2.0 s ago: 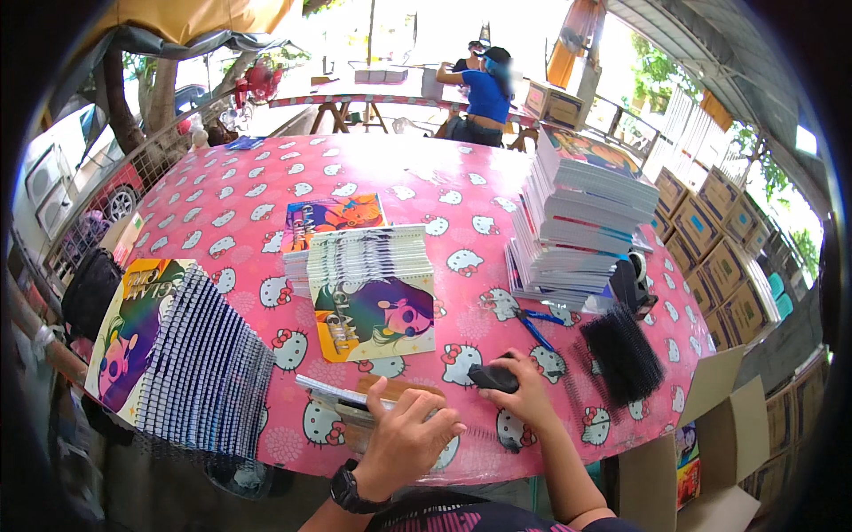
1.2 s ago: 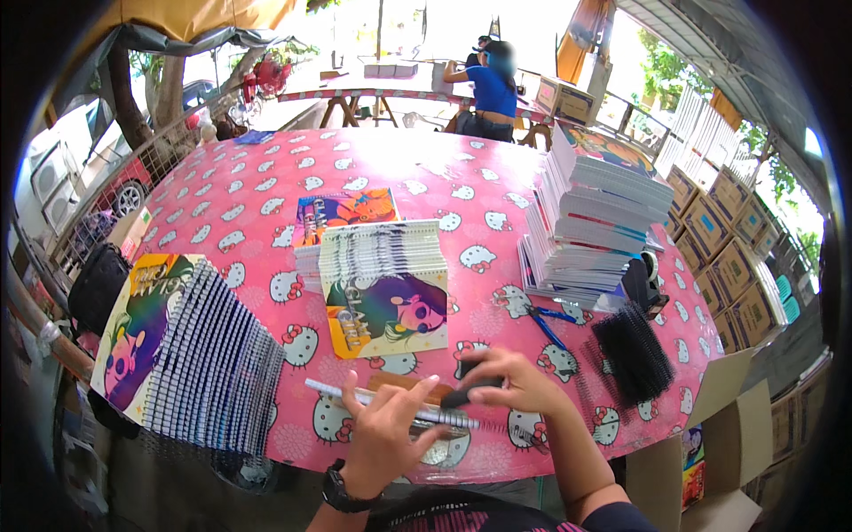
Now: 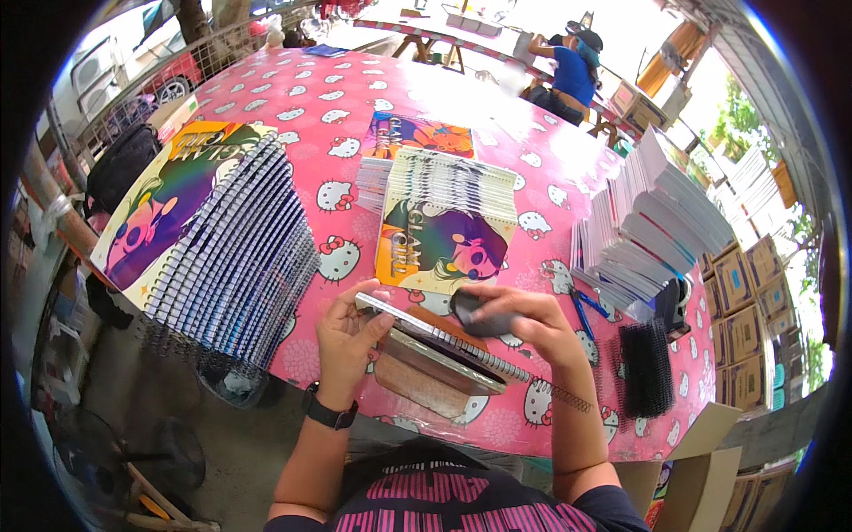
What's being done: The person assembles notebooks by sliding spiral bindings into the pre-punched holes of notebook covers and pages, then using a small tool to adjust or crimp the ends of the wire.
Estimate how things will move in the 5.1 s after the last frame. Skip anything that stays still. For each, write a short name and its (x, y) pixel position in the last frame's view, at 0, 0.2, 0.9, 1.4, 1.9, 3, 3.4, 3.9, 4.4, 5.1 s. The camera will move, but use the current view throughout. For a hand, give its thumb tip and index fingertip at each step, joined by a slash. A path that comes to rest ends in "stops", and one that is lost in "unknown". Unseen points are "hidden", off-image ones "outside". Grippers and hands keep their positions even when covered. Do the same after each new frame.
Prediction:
black rubber pad tool: (482, 315) (470, 306) (435, 305) (514, 332) stops
Glam Girl notebook: (442, 338) (444, 338) (442, 344) (493, 359) (493, 365) (503, 379) (351, 396) (176, 189) (172, 205) (165, 194)
black spiral binding coil: (503, 366) (490, 358) (462, 353) (503, 362) (496, 366) (503, 352) hidden hidden hidden hidden
left hand: (392, 317)/(374, 278) (390, 315)/(374, 278) (368, 306)/(365, 282) (424, 323)/(426, 300) (478, 369)/(482, 350) (461, 352)/(431, 286) (280, 352)/(181, 176) (105, 233)/(94, 220) (96, 240)/(110, 213) (226, 488)/(180, 429)
right hand: (495, 334)/(477, 318) (481, 329)/(465, 313) (462, 319)/(435, 307) (522, 351)/(530, 320) (477, 394)/(499, 336) (551, 362)/(561, 323) (215, 322)/(68, 270) (274, 101)/(295, 79) (266, 124)/(265, 104) (488, 259)/(500, 250)

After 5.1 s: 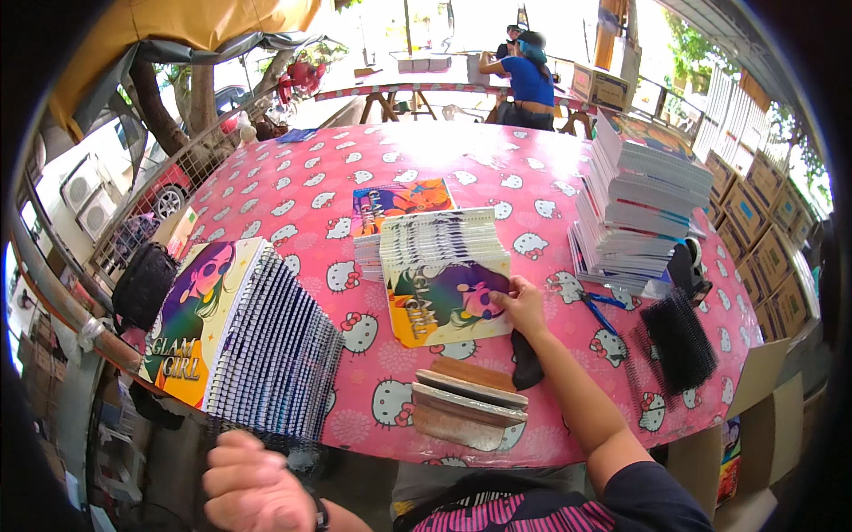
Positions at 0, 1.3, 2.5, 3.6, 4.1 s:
Glam Girl notebook: (449, 301) (461, 371) (467, 384) (456, 376) (455, 378)
black spiral binding coil: hidden hidden (648, 350) (562, 407) (561, 422)
left hand: (288, 525)/(248, 484) (387, 372)/(383, 346) (451, 376)/(409, 328) (521, 399)/(526, 386) (539, 413)/(534, 401)
right hand: (498, 293)/(508, 281) (524, 407)/(531, 377) (662, 339)/(666, 315) (549, 407)/(541, 385) (532, 381)/(529, 338)

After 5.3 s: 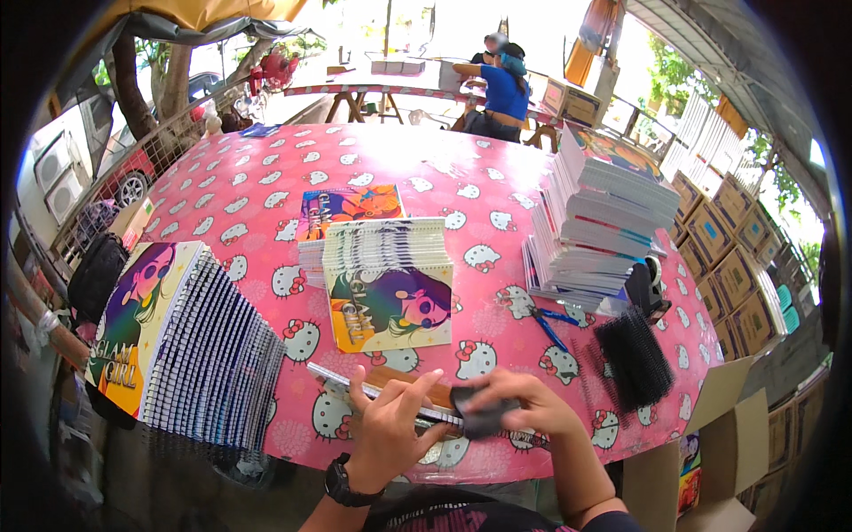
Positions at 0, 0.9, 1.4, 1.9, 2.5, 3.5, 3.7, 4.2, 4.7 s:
black rubber pad tool: (482, 414) (431, 386) (398, 360) (373, 352) (481, 364) (483, 353) stops
Glam Girl notebook: (386, 398) (387, 399) (396, 396) (401, 393) (420, 401) (410, 409) (264, 325) (143, 314) (133, 320)
black spiral binding coil: (522, 436) (475, 421) (434, 407) (414, 399) (429, 399) (400, 378) (402, 326) hidden hidden
left hand: (450, 429)/(437, 376) (395, 401)/(346, 343) (337, 377)/(315, 346) (331, 376)/(324, 353) (356, 381)/(353, 361) (379, 389)/(332, 352) (275, 429)/(251, 403) (89, 343)/(86, 331) (73, 383)/(66, 360)
right hand: (497, 414)/(473, 394) (439, 390)/(431, 373) (412, 370)/(412, 354) (383, 365)/(378, 357) (476, 376)/(480, 345) (501, 371)/(511, 318) (432, 138)/(435, 74) (202, 230)/(200, 210) (236, 250)/(239, 216)

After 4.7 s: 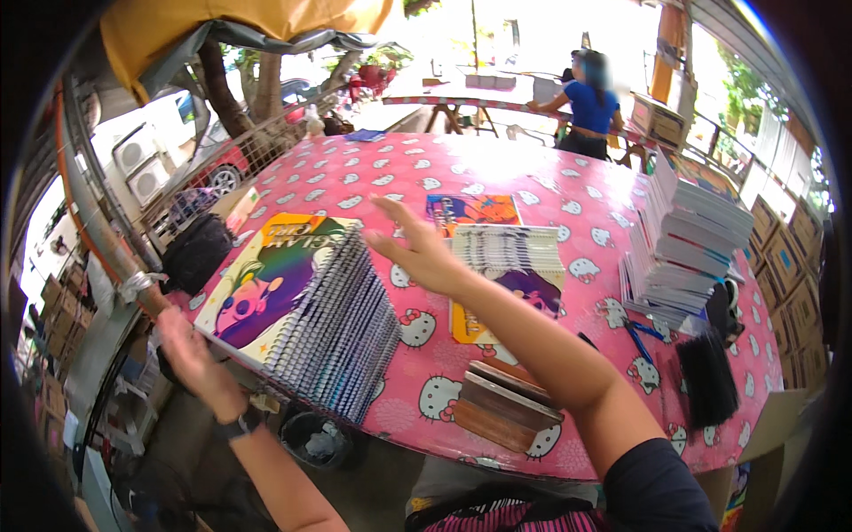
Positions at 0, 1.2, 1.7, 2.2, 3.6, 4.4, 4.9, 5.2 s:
Glam Girl notebook: (513, 299) (521, 348) (520, 361) (533, 365) (520, 391) (502, 386) (499, 383) (501, 378)
black spiral binding coil: hidden hidden hidden hidden hidden (673, 378) (599, 396) (600, 407)
left hand: (173, 331)/(168, 310) (455, 346)/(454, 326) (456, 353)/(454, 331) (465, 356)/(463, 336) (456, 367)/(457, 357) (470, 366)/(442, 331) (571, 404)/(563, 369) (570, 407)/(570, 374)
right hand: (384, 232)/(385, 203) (556, 404)/(571, 366) (557, 414)/(564, 392) (564, 417)/(573, 389) (570, 398)/(572, 379) (664, 377)/(673, 357) (590, 400)/(586, 384) (587, 406)/(583, 398)

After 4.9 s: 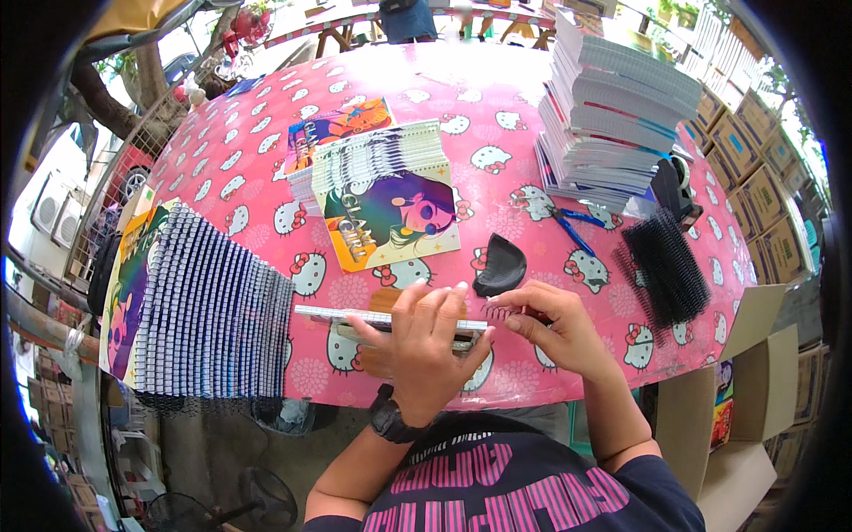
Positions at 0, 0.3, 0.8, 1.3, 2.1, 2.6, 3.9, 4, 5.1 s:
black rubber pad tool: (501, 266) (501, 266) (501, 266) (494, 270) (502, 330) (480, 334) (415, 287) (413, 310) (390, 320)
Glam Girl notebook: (389, 322) (393, 315) (390, 326) (386, 325) (383, 322) (385, 328) (386, 324) (385, 325) (410, 332)
black spiral binding coil: (519, 317) (524, 330) (529, 362) (526, 362) (531, 354) (519, 358) (484, 345) (480, 345) (451, 341)
left hand: (487, 330)/(463, 290) (488, 332)/(476, 293) (484, 351)/(479, 337) (485, 348)/(473, 336) (454, 346)/(441, 300) (434, 346)/(415, 297) (342, 321)/(315, 291) (340, 320)/(317, 297) (329, 319)/(321, 297)
right hand: (508, 324)/(499, 304) (505, 333)/(498, 321) (493, 311)/(482, 270) (485, 303)/(490, 258) (528, 334)/(494, 312) (501, 339)/(486, 313) (427, 314)/(418, 288) (426, 318)/(415, 294) (408, 319)/(397, 297)

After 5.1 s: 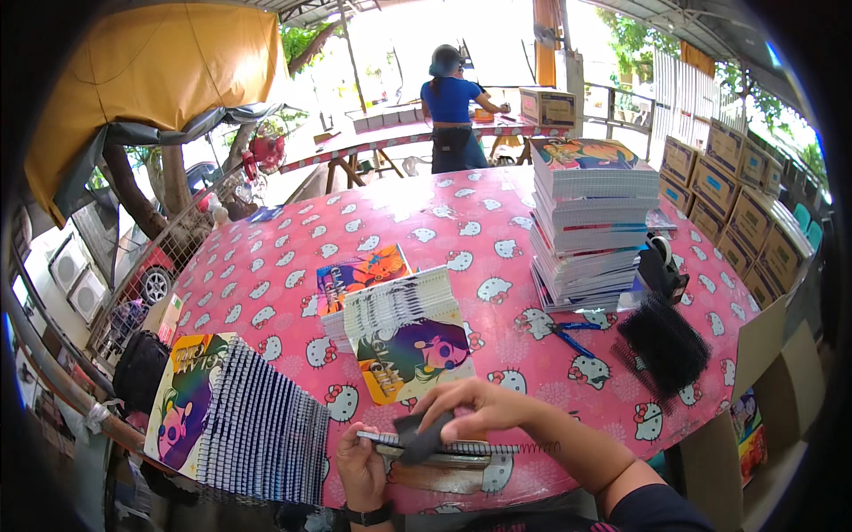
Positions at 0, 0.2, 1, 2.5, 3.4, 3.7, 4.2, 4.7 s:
black rubber pad tool: (421, 436) (412, 431) (512, 387) stops
Glam Girl notebook: (437, 446) (437, 445) (457, 432) (340, 495) (187, 404) stops
Glam Girl notebook: (414, 356) (414, 356) (414, 356) (414, 356) (414, 356) (414, 356) (431, 351) (428, 425)
black spiral binding coil: (473, 448) (460, 446) (466, 414) hidden hidden hidden hidden hidden
left hand: (365, 438)/(357, 420) (361, 439)/(356, 421) (445, 425)/(439, 407) (376, 434)/(346, 407) (138, 428)/(139, 411) outside/(123, 513) (349, 428)/(300, 393) (357, 447)/(341, 419)
right hand: (435, 435)/(425, 418) (424, 432)/(418, 412) (477, 429)/(471, 400) (378, 441)/(357, 406) (234, 323)/(232, 307) (458, 294)/(469, 276) (491, 333)/(498, 326) (490, 442)/(487, 422)

